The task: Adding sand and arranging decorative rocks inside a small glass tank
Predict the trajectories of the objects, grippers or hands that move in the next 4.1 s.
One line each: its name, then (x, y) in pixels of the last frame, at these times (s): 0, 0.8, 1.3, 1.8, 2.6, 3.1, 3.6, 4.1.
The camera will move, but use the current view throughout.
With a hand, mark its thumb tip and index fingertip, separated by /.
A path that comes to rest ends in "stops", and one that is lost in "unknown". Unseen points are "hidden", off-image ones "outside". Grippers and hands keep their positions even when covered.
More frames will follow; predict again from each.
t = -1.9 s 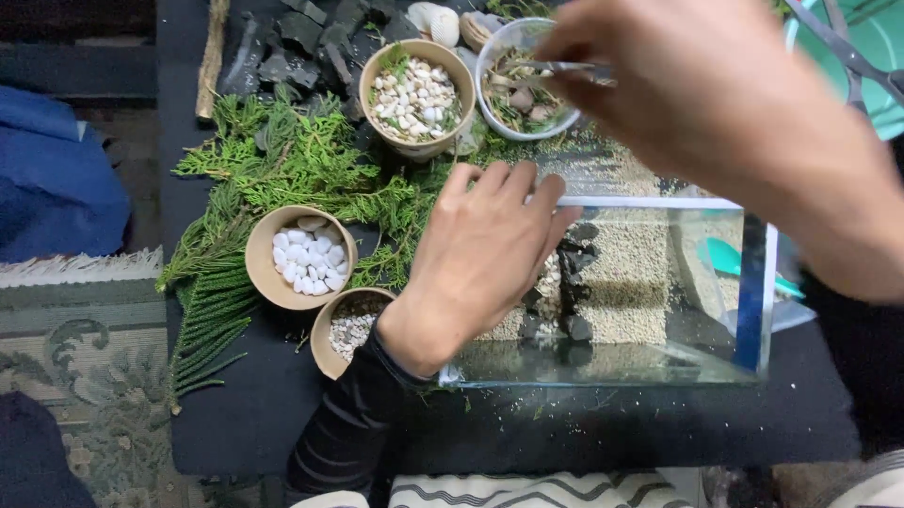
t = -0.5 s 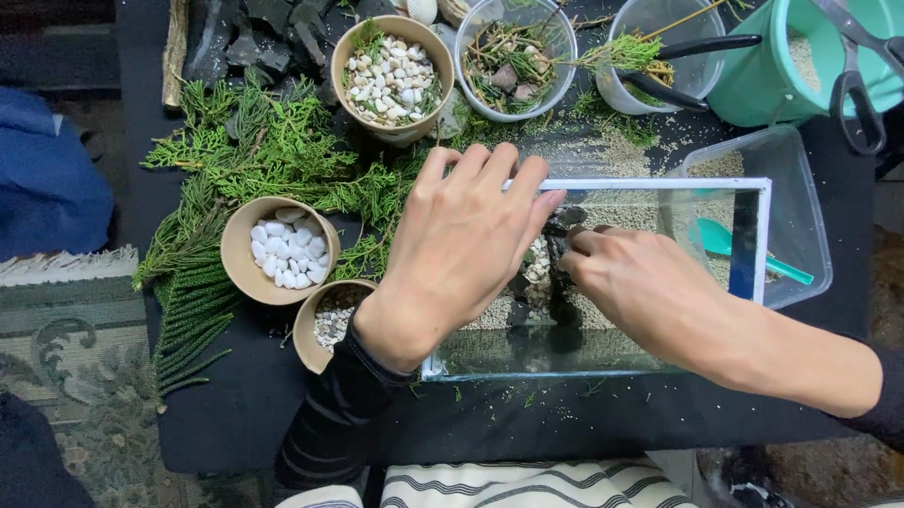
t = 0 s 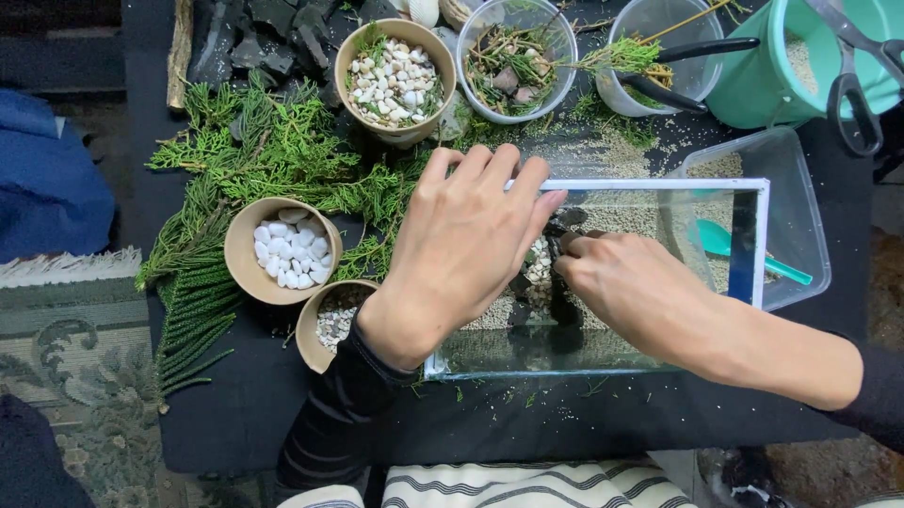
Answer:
metal tweezers: hidden (530, 24) (422, 35) (420, 37) (428, 31) (748, 189) hidden hidden
right hand: (612, 276)/(593, 288) (508, 56)/(504, 30) (446, 42)/(437, 40) (445, 34)/(435, 38) (440, 31)/(438, 36) (704, 204)/(680, 162) (624, 274)/(579, 259) (595, 272)/(573, 267)

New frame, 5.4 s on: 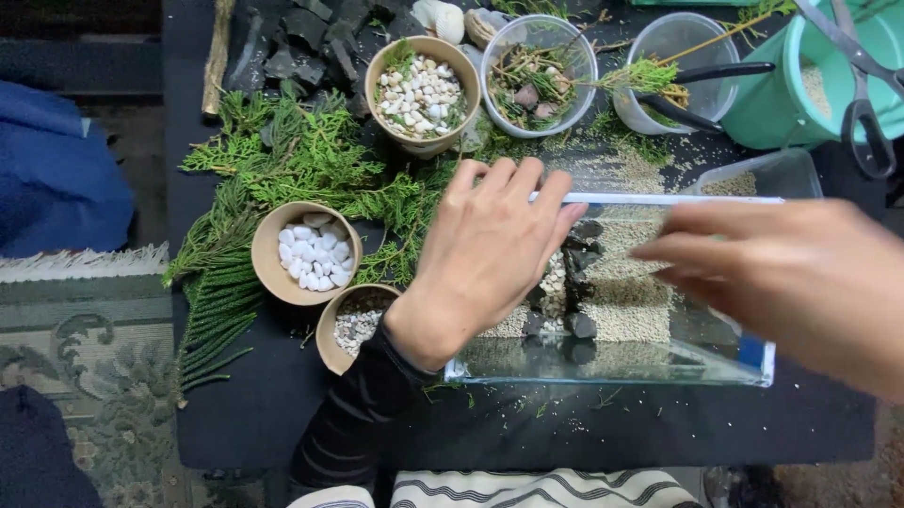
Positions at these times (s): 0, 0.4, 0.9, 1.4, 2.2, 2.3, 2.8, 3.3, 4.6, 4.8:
metal tweezers: hidden (538, 39) (426, 73) (433, 80) (434, 81) (434, 81) (440, 72) (673, 132) hidden hidden
small cream pebble: hidden hidden hidden hidden (419, 87) (420, 87) (419, 83) (594, 155) hidden hidden
right hand: (670, 281)/(634, 256) (519, 61)/(517, 41) (465, 62)/(477, 83) (459, 79)/(453, 89) (448, 75)/(446, 84) (445, 79)/(449, 85) (454, 67)/(462, 87) (689, 165)/(654, 128) (608, 301)/(591, 288) (601, 303)/(594, 298)

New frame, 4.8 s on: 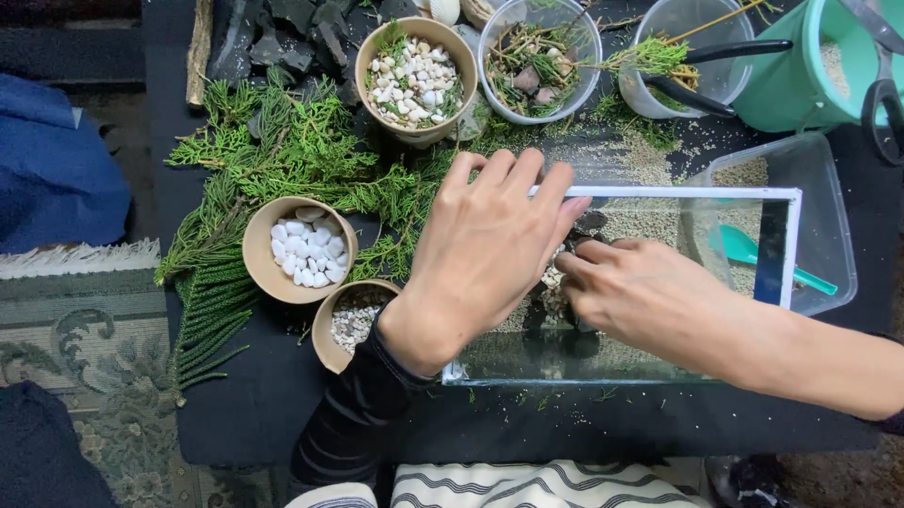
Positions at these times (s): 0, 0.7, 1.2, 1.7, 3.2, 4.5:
metal tweezers: hidden hidden hidden hidden (433, 50) (499, 19)
right hand: (604, 298)/(597, 292) (604, 302)/(596, 291) (605, 300)/(597, 289) (608, 292)/(600, 282) (454, 49)/(457, 54) (485, 32)/(486, 23)

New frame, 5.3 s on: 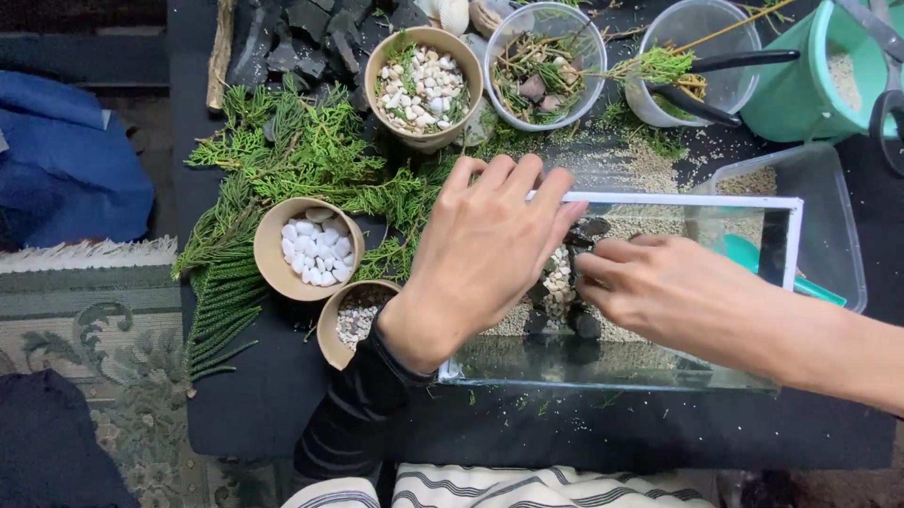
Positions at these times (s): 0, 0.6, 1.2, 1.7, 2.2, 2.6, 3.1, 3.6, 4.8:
right hand: (633, 290)/(606, 287) (602, 289)/(604, 289) (603, 293)/(602, 291) (607, 291)/(603, 289) (605, 290)/(606, 291) (608, 286)/(606, 287) (613, 286)/(608, 291) (657, 159)/(625, 138) (430, 61)/(415, 41)

